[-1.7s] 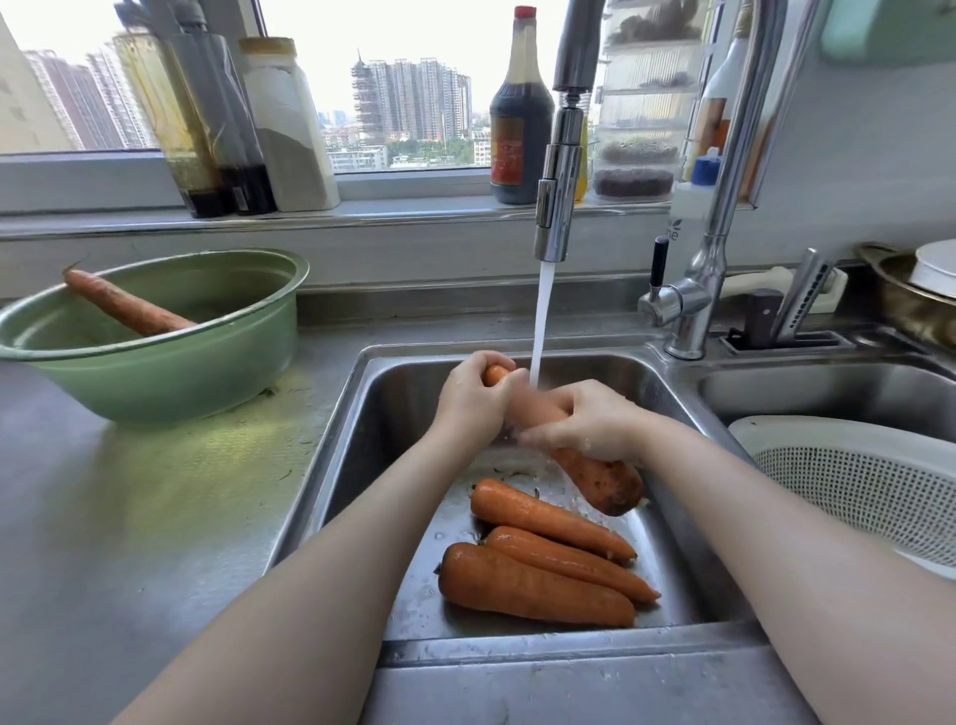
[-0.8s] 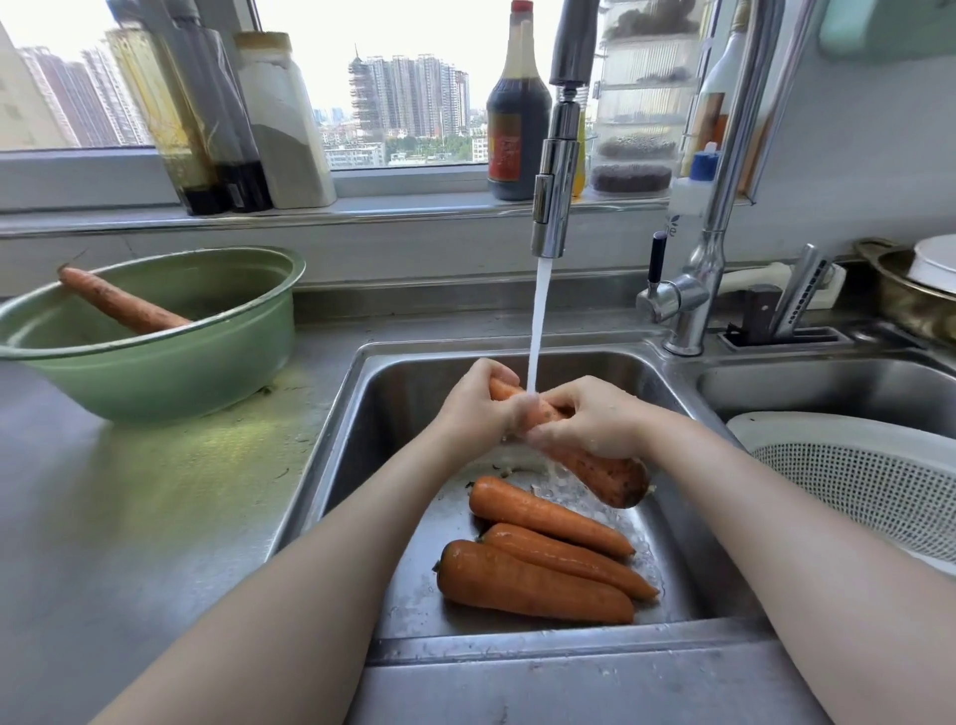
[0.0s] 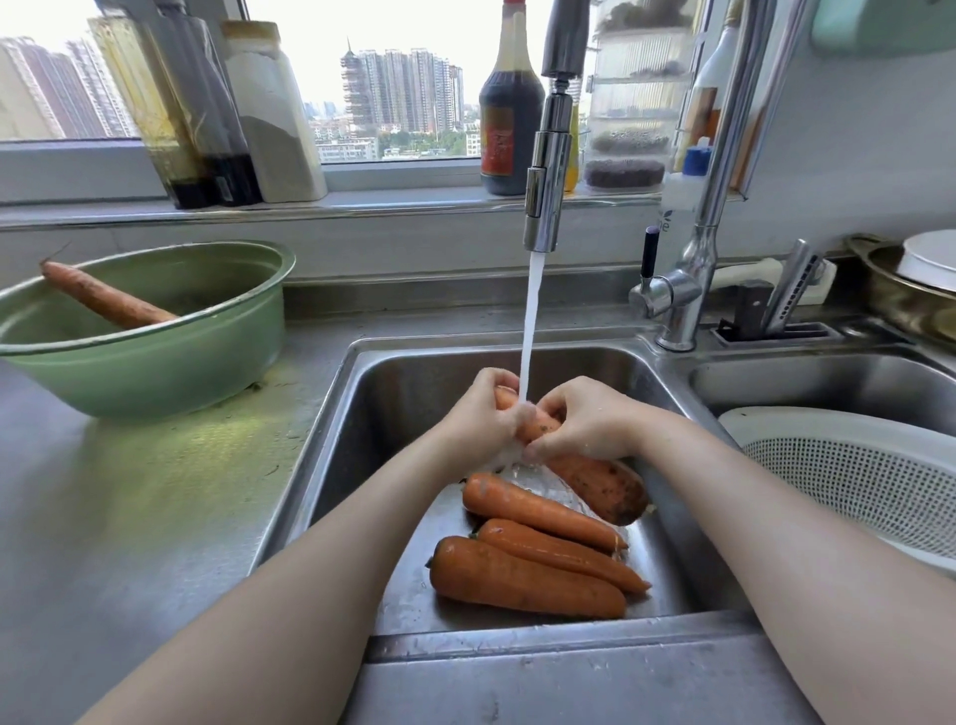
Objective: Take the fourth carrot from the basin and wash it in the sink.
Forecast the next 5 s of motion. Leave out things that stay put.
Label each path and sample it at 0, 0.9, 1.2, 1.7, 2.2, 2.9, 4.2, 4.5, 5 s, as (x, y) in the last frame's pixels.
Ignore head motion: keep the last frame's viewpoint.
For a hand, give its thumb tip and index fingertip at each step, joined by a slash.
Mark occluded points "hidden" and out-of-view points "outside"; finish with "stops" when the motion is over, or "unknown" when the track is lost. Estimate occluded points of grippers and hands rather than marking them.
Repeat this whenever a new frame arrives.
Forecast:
large orange carrot: (574, 457) (548, 468) (563, 464) (553, 466) (536, 450) (537, 450) (536, 440) stops
left hand: (532, 397)/(521, 378) (510, 370)/(512, 371) (523, 428)/(521, 374) (488, 360)/(505, 370) (478, 366)/(489, 357) (481, 358)/(498, 353) (503, 360)/(498, 351) stops
right hand: (518, 456)/(537, 443) (496, 456)/(516, 449) (509, 461)/(525, 454) (499, 441)/(524, 449) (515, 402)/(497, 420) (502, 392)/(492, 392) (517, 385)/(500, 393) (511, 381)/(493, 403) (508, 391)/(497, 416)

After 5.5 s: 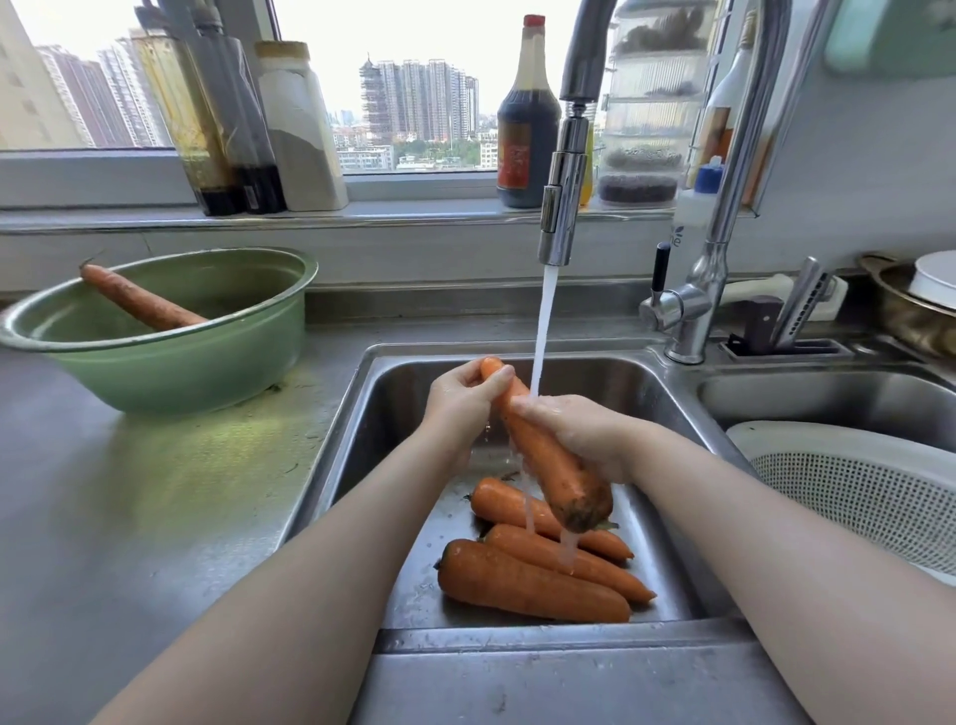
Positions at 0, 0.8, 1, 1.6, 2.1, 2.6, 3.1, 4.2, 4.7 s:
right hand: (510, 397)/(502, 422) (507, 371)/(505, 412) (514, 423)/(494, 420) (513, 426)/(498, 427) (535, 378)/(513, 420) (526, 370)/(511, 429) (525, 373)/(506, 428) (518, 400)/(502, 412) (516, 407)/(499, 414)

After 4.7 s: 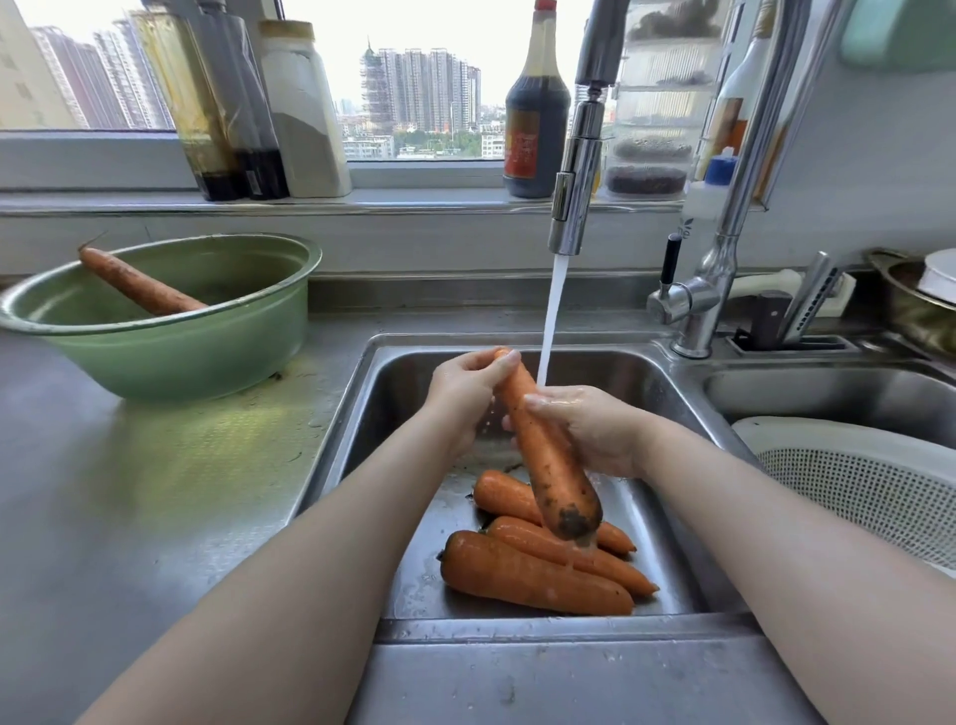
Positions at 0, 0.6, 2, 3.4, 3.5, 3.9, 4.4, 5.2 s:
large orange carrot: (545, 445) (541, 442) (551, 449) (557, 463) (551, 471) (549, 468) (555, 466) (563, 466)
left hand: (516, 358)/(515, 358) (508, 355)/(515, 354) (511, 362)/(517, 360) (543, 359)/(553, 366) (553, 360)/(563, 373) (529, 377)/(548, 371) (528, 372)/(541, 372) (552, 375)/(553, 370)
right hand: (521, 399)/(503, 406) (515, 393)/(500, 405) (523, 373)/(508, 410) (532, 358)/(517, 429) (538, 364)/(513, 426) (545, 375)/(516, 408) (542, 370)/(511, 404) (544, 364)/(512, 406)

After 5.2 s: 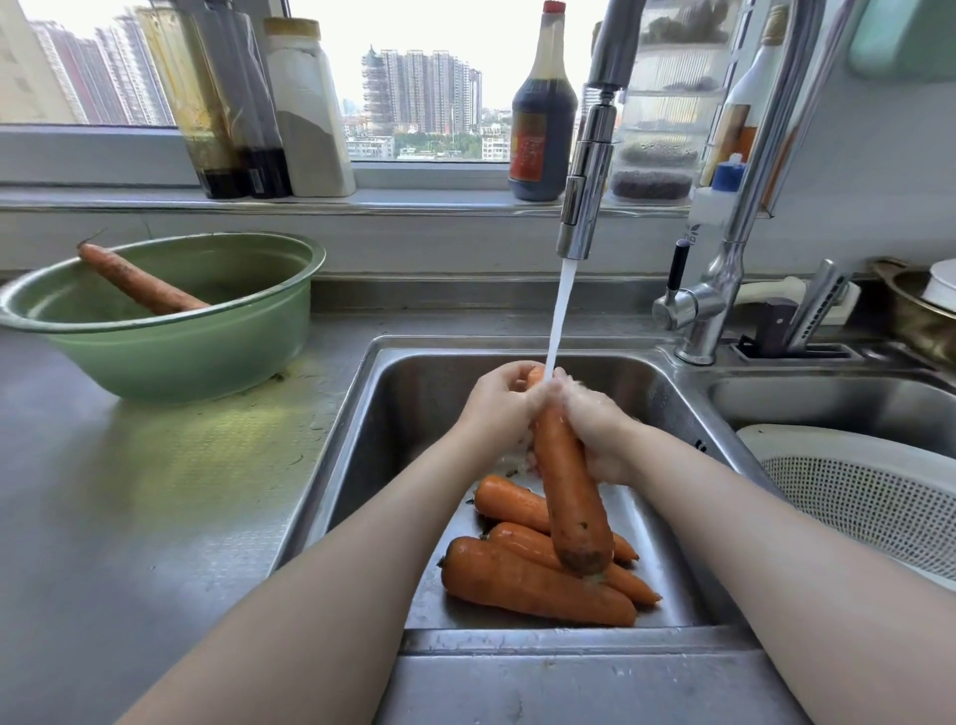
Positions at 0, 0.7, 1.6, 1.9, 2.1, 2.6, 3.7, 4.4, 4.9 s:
large orange carrot: (566, 472) (547, 441) (541, 415) (515, 435) (512, 441) (503, 461) (522, 461) (517, 461) (506, 465)
left hand: (557, 380)/(558, 375) (524, 382)/(506, 363) (508, 396)/(504, 424) (513, 415)/(493, 456) (525, 420)/(518, 444) (546, 409)/(524, 458) (536, 419)/(539, 451) (545, 400)/(553, 442) (549, 432)/(549, 440)
right hand: (548, 369)/(515, 410) (541, 380)/(529, 408) (576, 385)/(571, 396) (555, 382)/(555, 408) (566, 377)/(557, 402) (550, 386)/(541, 416) (547, 393)/(563, 395) (546, 380)/(561, 389) (549, 388)/(539, 410)

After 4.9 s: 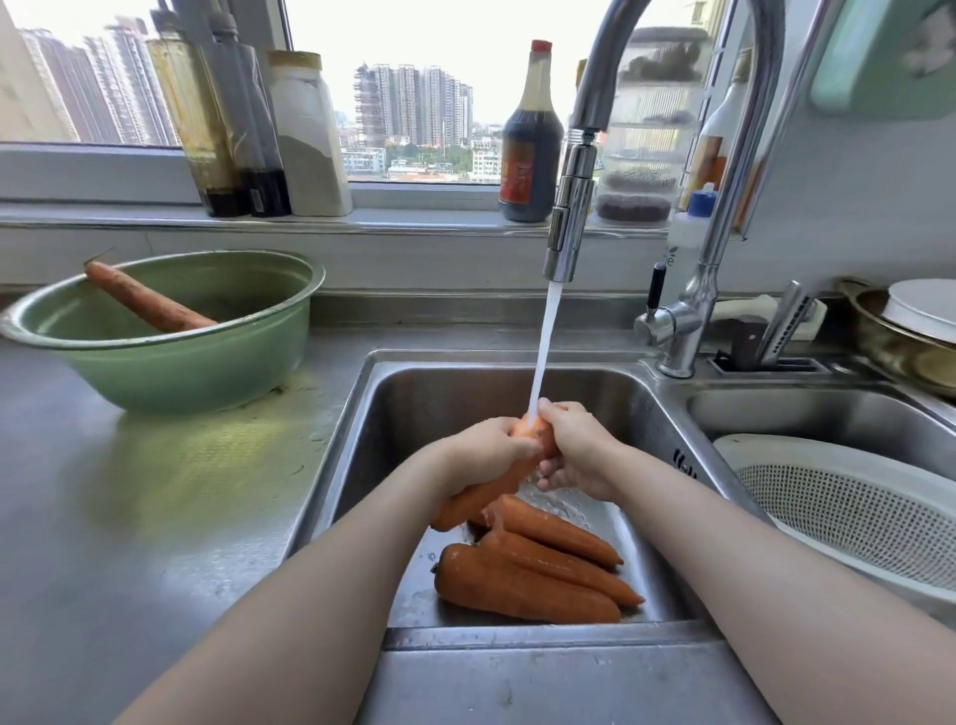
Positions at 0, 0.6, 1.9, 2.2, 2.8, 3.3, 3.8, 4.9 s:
large orange carrot: (497, 474) (499, 473) (504, 461) (520, 434) (515, 456) (514, 456) (515, 457) (541, 458)
left hand: (538, 442)/(538, 450) (523, 422)/(529, 445) (536, 405)/(564, 420) (539, 385)/(552, 420) (535, 401)/(562, 390) (537, 416)/(562, 396) (534, 414)/(557, 394) (495, 380)/(492, 390)
right hand: (538, 400)/(529, 421) (534, 398)/(523, 425) (533, 384)/(545, 395) (533, 376)/(544, 393) (542, 375)/(556, 387) (543, 376)/(556, 388) (542, 377)/(555, 388) (523, 405)/(507, 394)

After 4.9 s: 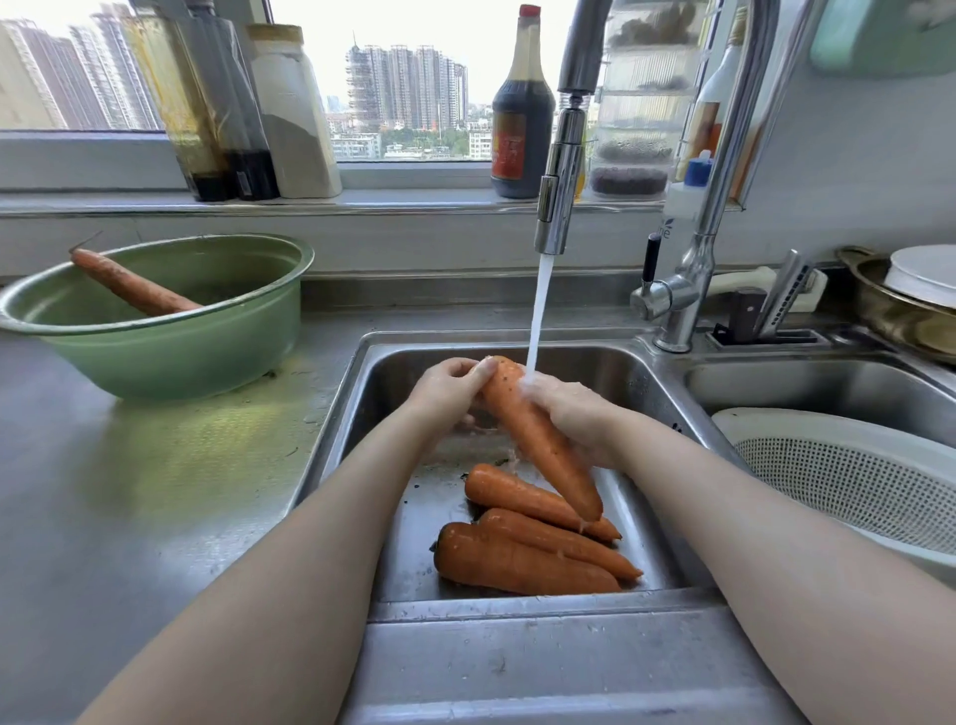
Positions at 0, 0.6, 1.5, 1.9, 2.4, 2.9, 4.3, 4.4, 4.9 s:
large orange carrot: (538, 435) (547, 444) (544, 445) (552, 448) (552, 453) (556, 451) (539, 440) (538, 443) (549, 436)
left hand: (489, 358)/(487, 369) (501, 386)/(498, 382) (493, 397)/(501, 382) (509, 383)/(507, 369) (505, 389)/(508, 374) (504, 383)/(509, 376) (492, 362)/(493, 363) (493, 362)/(490, 362) (500, 360)/(493, 365)
right hand: (518, 382)/(502, 372) (529, 404)/(510, 390) (529, 408)/(501, 391) (529, 398)/(510, 420) (525, 405)/(512, 425) (530, 410)/(513, 434) (524, 405)/(499, 408) (526, 413)/(494, 396) (526, 402)/(507, 417)

